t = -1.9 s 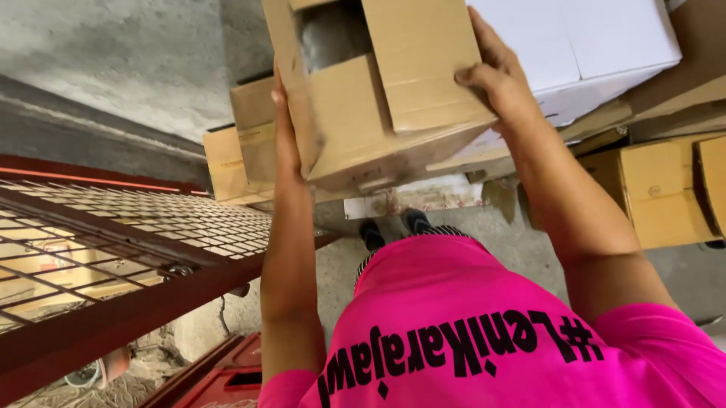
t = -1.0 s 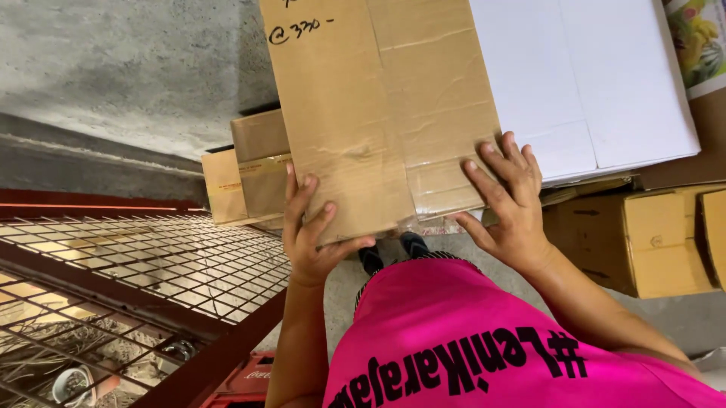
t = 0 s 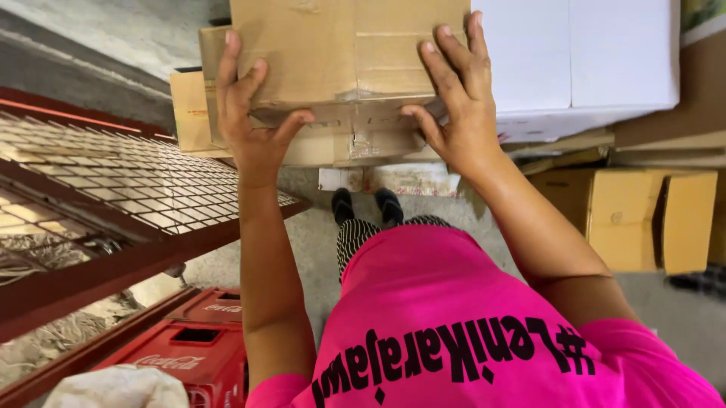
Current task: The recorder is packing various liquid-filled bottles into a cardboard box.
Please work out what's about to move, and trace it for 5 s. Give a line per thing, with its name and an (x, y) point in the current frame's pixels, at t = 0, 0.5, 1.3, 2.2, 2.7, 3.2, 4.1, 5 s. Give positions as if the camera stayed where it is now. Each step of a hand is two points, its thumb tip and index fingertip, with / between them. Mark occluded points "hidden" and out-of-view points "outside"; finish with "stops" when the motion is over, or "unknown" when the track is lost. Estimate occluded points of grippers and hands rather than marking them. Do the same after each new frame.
plain brown taped cardboard box: (352, 57) (345, 19) hidden hidden hidden hidden hidden hidden
left hand: (323, 123)/(268, 69) (310, 201)/(278, 184) (339, 371)/(306, 381) outside outside outside outside outside
right hand: (404, 109)/(422, 49) (408, 147)/(431, 82) (340, 328)/(297, 306) outside outside outside outside outside

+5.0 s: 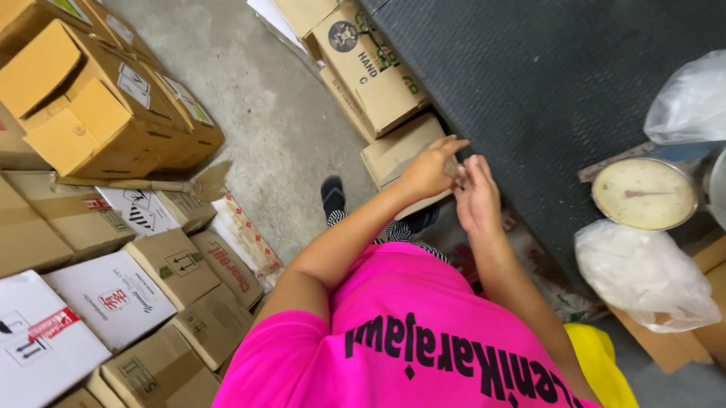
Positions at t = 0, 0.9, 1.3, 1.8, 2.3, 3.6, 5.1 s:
cardboard box printed THIS SIDE UP: (369, 66) (369, 66) (369, 66) (367, 86) (365, 76) outside outside
left hand: (463, 174)/(469, 145) (344, 109)/(352, 90) (349, 84)/(352, 69) (352, 41)/(344, 16) (332, 39)/(319, 23) outside outside
right hand: (477, 161)/(473, 159) (356, 105)/(374, 103) (366, 85)/(385, 89) (431, 126)/(433, 128) (416, 112)/(427, 123) (305, 74)/(322, 73) outside

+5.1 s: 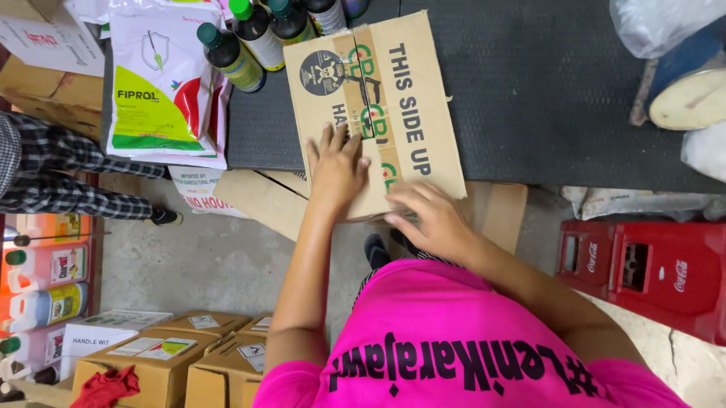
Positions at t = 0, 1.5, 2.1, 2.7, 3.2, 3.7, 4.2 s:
cardboard box printed THIS SIDE UP: (372, 116) (396, 122) (386, 138) (380, 120) (404, 111) (404, 109) (427, 104)
left hand: (367, 159)/(359, 131) (356, 168)/(345, 142) (402, 271)/(393, 270) (443, 206)/(430, 200) (440, 178)/(419, 176) (342, 165)/(313, 146) (352, 153)/(337, 137)
right hand: (395, 213)/(392, 198) (466, 103)/(480, 79) (431, 70)/(442, 37) (437, 67)/(450, 27) (469, 63)/(490, 25) (469, 62)/(488, 23) (415, 83)/(399, 77)

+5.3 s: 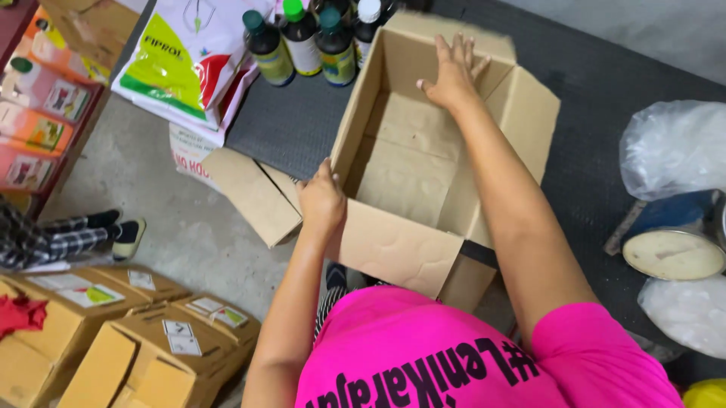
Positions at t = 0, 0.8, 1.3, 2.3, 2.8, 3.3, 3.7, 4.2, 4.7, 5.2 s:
cardboard box printed THIS SIDE UP: (420, 147) (441, 141) (436, 146) (426, 177) (430, 179) (429, 162) stops
dark bottle with teal cap and light green label: (269, 51) (269, 51) (269, 51) (269, 51) (269, 51) (276, 47) (285, 72) (284, 79) (287, 92) (276, 103)
left hand: (333, 176)/(325, 160) (319, 133)/(318, 118) (294, 84)/(297, 68) (352, 126)/(357, 94) (333, 127)/(340, 97) (266, 31)/(252, 0) (254, 63)/(274, 30) (275, 78)/(274, 41) (262, 95)/(269, 52) (213, 123)/(220, 46)
right hand: (418, 93)/(437, 41) (328, 140)/(327, 103) (309, 105)/(330, 68) (301, 158)/(325, 156) (293, 142)/(328, 128) (252, 78)/(285, 54) (247, 75)/(290, 45) (260, 77)/(291, 52) (252, 103)/(292, 75) (219, 111)/(250, 83)

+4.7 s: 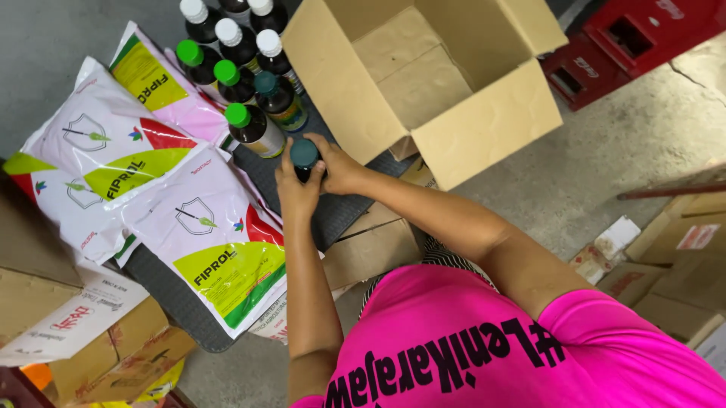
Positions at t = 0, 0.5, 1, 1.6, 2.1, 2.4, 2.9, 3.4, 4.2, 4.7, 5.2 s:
dark bottle with teal cap and light green label: (305, 161) (373, 133) (460, 81) (459, 21) (414, 10) outside outside outside outside stops
left hand: (322, 165)/(285, 140) (403, 160)/(361, 100) (476, 106)/(460, 34) (481, 21)/outside outside outside outside outside/(396, 15) outside/(392, 14) (382, 1)/(387, 16) (407, 13)/(392, 5)
right hand: (315, 187)/(308, 136) (378, 163)/(390, 100) (447, 116)/(485, 46) (452, 50)/outside (414, 36)/outside (414, 18)/outside (409, 16)/outside (419, 7)/(434, 3) (416, 25)/(415, 9) (407, 33)/(411, 19) (396, 30)/(384, 36)

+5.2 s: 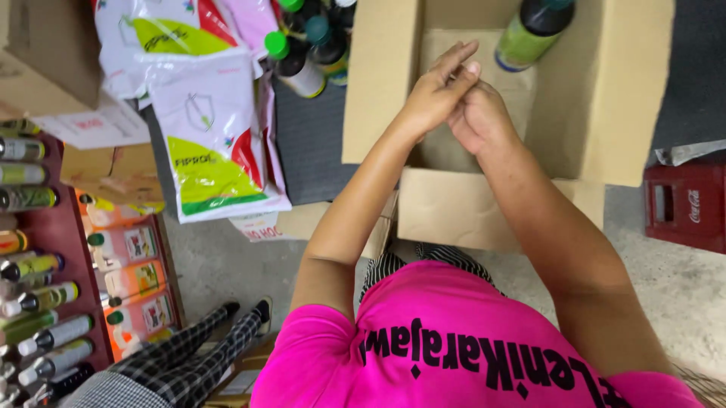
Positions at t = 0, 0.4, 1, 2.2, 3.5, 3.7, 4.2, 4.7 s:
dark bottle with teal cap and green-yellow label: (328, 51) (328, 51) (320, 39) (347, 85) (409, 18) (482, 38) (490, 63) (481, 63)
left hand: (473, 69)/(473, 46) (355, 102)/(355, 78) (300, 47)/(297, 34) (326, 82)/(315, 58) (429, 65)/outside (493, 82)/outside (496, 102)/(491, 34) (487, 96)/(479, 27)
right hand: (458, 75)/(444, 72) (359, 102)/(377, 64) (295, 68)/(314, 20) (302, 61)/(325, 34) (413, 37)/(432, 20) (473, 52)/(491, 27) (488, 74)/(504, 38) (492, 54)/(513, 34)

